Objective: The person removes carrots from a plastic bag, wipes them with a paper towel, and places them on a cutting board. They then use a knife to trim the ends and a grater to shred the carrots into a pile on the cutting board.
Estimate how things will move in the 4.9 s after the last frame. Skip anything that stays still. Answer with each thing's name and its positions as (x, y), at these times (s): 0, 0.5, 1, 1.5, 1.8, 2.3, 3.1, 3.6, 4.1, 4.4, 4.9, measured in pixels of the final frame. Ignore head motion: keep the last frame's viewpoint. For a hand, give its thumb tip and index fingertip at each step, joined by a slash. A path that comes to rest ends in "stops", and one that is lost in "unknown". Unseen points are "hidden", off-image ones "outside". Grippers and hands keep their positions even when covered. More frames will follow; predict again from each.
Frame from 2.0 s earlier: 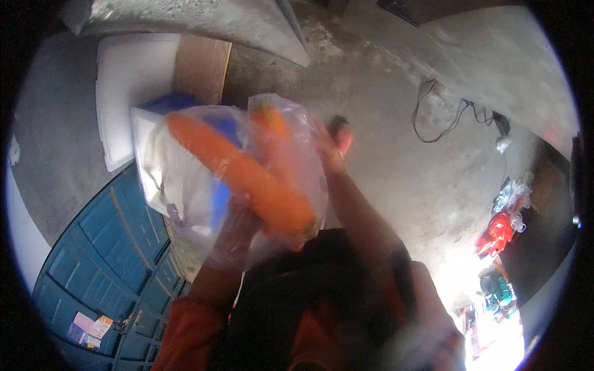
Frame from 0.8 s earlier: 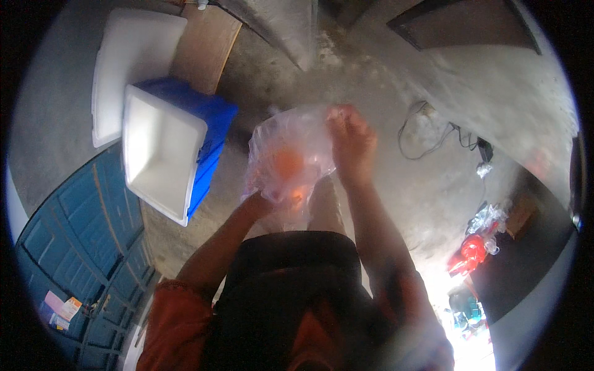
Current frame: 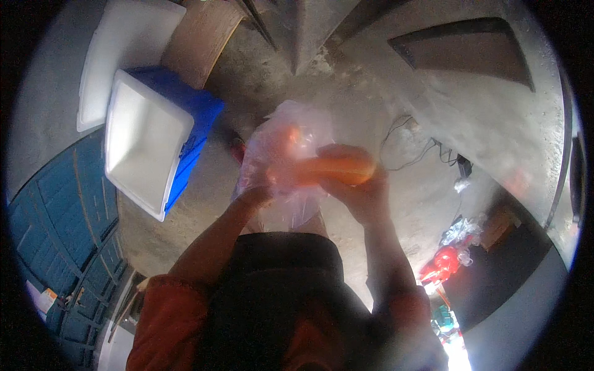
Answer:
carrot with a long thin root: (329, 169) (378, 154) (376, 175) (314, 195) (290, 187) (287, 173) (323, 149) (317, 192) (350, 146) (353, 165) (305, 187)
carrot with a green sprout: hidden (272, 149) (272, 163) (225, 169) (193, 195) (212, 191) (231, 179) (244, 154) (223, 165) (245, 171) (278, 162)
thick carrot with a bare top: hidden hidden (297, 146) (263, 167) (245, 166) (248, 153) (247, 162) (249, 142) (233, 155) (254, 158) (282, 160)
translucent plastic bag: (283, 162) (269, 149) (269, 145) (230, 156) (207, 164) (211, 161) (247, 162) (239, 146) (264, 144) (267, 140) (280, 137)
left hand: (292, 177)/(292, 165) (279, 178)/(278, 164) (274, 164)/(274, 148) (219, 154)/(226, 139) (184, 155)/(189, 138) (206, 155)/(207, 138) (214, 180)/(218, 166) (244, 172)/(238, 149) (226, 158)/(227, 155) (250, 162)/(253, 166) (287, 151)/(284, 155)
right hand: (320, 179)/(327, 154) (446, 183)/(448, 151) (399, 141)/(399, 133) (304, 167)/(301, 158) (280, 155)/(272, 146) (271, 132)/(267, 117) (311, 120)/(316, 111) (300, 172)/(300, 159) (345, 141)/(351, 141) (343, 137)/(349, 132) (294, 147)/(296, 141)

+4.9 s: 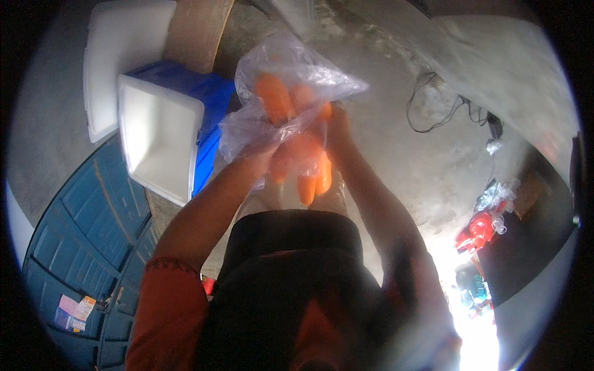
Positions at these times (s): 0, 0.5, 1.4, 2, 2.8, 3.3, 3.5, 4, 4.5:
carrot with a long thin root: (323, 158) (336, 146) (371, 142) (383, 92) (424, 160) (407, 174) (423, 179) (386, 185) (359, 152)
carrot with a green sprout: (290, 134) (294, 146) (276, 168) (256, 185) (249, 150) (273, 167) (268, 171) (256, 171) (260, 170)
thick carrot with a bare top: (293, 132) (283, 165) (277, 146) (273, 167) (264, 126) (310, 148) (300, 145) (275, 141) (283, 141)
translucent plastic bag: (288, 107) (290, 104) (292, 119) (343, 72) (358, 117) (363, 146) (365, 140) (307, 140) (331, 122)
left hand: (296, 121)/(296, 125) (307, 137)/(303, 136) (289, 169)/(290, 147) (268, 196)/(266, 175) (236, 130)/(266, 112) (253, 166)/(289, 139) (264, 168)/(292, 145) (253, 162)/(284, 136) (254, 162)/(287, 147)
right hand: (305, 115)/(306, 108) (321, 119)/(324, 107) (335, 118)/(335, 117) (374, 94)/(378, 91) (421, 140)/(421, 131) (401, 158)/(403, 152) (426, 161)/(427, 153) (430, 194)/(439, 187) (302, 132)/(309, 126)

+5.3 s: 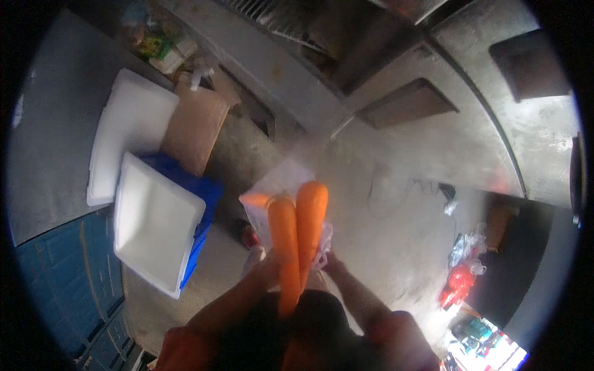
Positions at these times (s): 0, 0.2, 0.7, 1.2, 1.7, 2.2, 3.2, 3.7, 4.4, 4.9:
carrot with a long thin root: (260, 199) (271, 201) (319, 175) (285, 139) (250, 7) outside hidden hidden hidden hidden
carrot with a green sprout: (286, 250) (290, 254) (365, 188) (296, 218) (225, 279) (229, 309) (254, 340) outside outside outside
thick carrot with a bare top: (308, 230) (314, 232) (366, 148) (306, 180) hidden hidden (233, 331) outside outside outside
translucent plastic bag: (283, 195) (286, 187) (384, 173) (351, 125) (283, 19) outside hidden hidden hidden hidden
steel fridge door: (260, 65) (260, 65) (222, 53) (193, 102) (165, 135) (171, 133) hidden hidden hidden hidden
left hand: (299, 267)/(304, 256) (303, 272)/(302, 255) (389, 179)/(367, 140) (313, 234)/(296, 199) (239, 285)/(219, 265) (218, 280)/(207, 269) (247, 341)/(242, 328) outside outside outside
right hand: (295, 258)/(307, 227) (303, 235)/(314, 219) (370, 177)/(364, 178) (355, 131)/(347, 133) outside (102, 121)/(101, 98) (278, 79)/(269, 64) outside outside outside

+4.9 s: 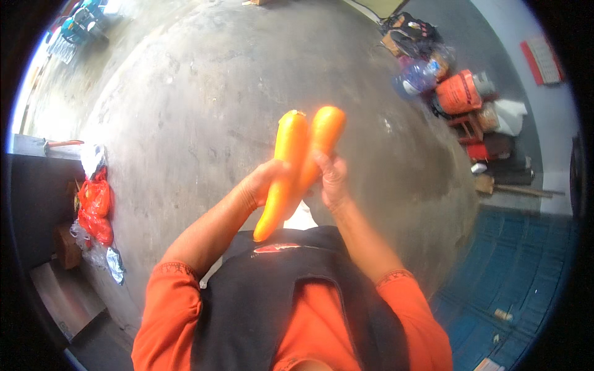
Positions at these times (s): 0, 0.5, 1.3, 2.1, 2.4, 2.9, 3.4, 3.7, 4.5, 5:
carrot with a green sprout: (283, 174) (300, 33) outside outside outside outside outside outside outside (455, 9)
thick carrot with a bare top: (315, 156) (319, 28) outside outside outside outside outside outside outside (457, 10)
left hand: (285, 164)/(305, 160) (308, 24)/(308, 30) outside outside outside outside outside outside outside outside
right hand: (319, 150)/(312, 140) (322, 17)/(308, 21) outside outside outside outside outside outside outside (457, 8)/(455, 11)

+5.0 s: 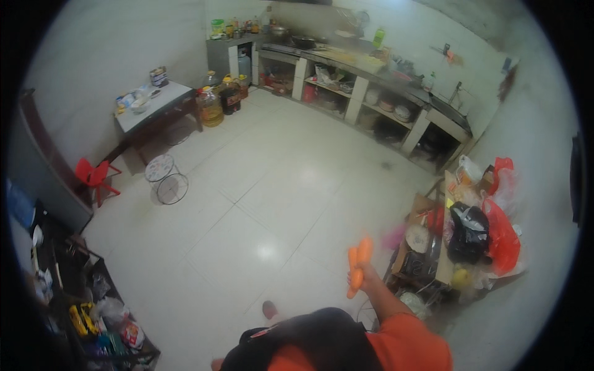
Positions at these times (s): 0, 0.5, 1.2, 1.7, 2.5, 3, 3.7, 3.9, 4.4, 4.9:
carrot with a green sprout: (353, 267) (349, 241) (258, 130) (239, 110) (211, 90) (193, 81) (204, 83) (186, 79) (178, 77) (207, 63)
thick carrot with a bare top: (361, 262) (351, 234) (260, 126) (241, 107) (213, 87) (195, 78) (206, 80) (188, 75) (180, 76) (209, 63)
white paper towel: hidden hidden hidden hidden (124, 94) (126, 97) (124, 87) (146, 72) (178, 60) (199, 55)
left hand: (228, 357)/(228, 360) (186, 243)/(186, 244) (166, 177)/(167, 180) (155, 164)/(155, 167) (127, 104)/(125, 104) (124, 105)/(123, 106) (123, 91)/(122, 93) (146, 81)/(148, 81) (181, 68)/(184, 66) (199, 66)/(203, 66)
right hand: (356, 265)/(353, 264) (337, 231)/(339, 230) (259, 130)/(262, 132) (237, 110)/(239, 113) (206, 93)/(211, 95) (192, 77)/(198, 79) (201, 85)/(208, 86) (184, 75)/(189, 81) (177, 76)/(179, 78) (201, 66)/(208, 65)

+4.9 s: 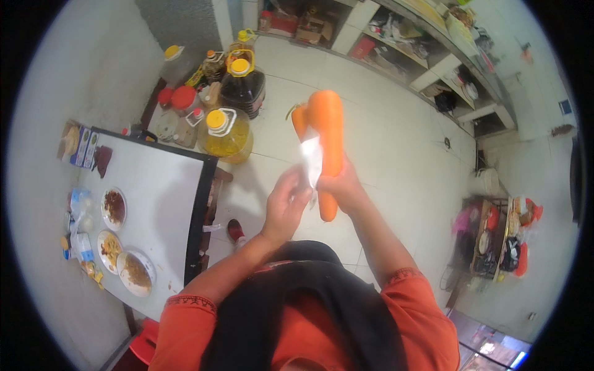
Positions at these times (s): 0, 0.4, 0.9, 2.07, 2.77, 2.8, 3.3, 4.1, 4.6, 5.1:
carrot with a green sprout: (304, 139) hidden hidden (415, 56) (437, 34) (436, 31) (418, 14) (435, 11) (444, 11) (452, 29)
thick carrot with a bare top: (328, 151) (332, 133) (331, 140) (427, 66) (444, 43) (444, 40) (438, 25) (433, 18) stops
white paper towel: (311, 162) (320, 112) (325, 93) (431, 32) (432, 14) (432, 14) (432, 8) (446, 6) (444, 2) (457, 16)
left hand: (305, 187)/(309, 167) (342, 143)/(326, 116) (334, 129)/(336, 109) (424, 67)/(424, 58) (442, 34)/(435, 29) (441, 31)/(434, 27) (420, 11)/(415, 10) (437, 10)/(433, 10) (437, 8)/(437, 9) (449, 20)/(450, 22)
right hand: (310, 177)/(312, 147) (320, 169)/(349, 135) (316, 172)/(337, 136) (427, 68)/(415, 62) (442, 43)/(438, 41) (442, 40)/(438, 38) (437, 24)/(437, 22) (438, 8)/(433, 7) (446, 8)/(446, 10) (456, 25)/(455, 27)

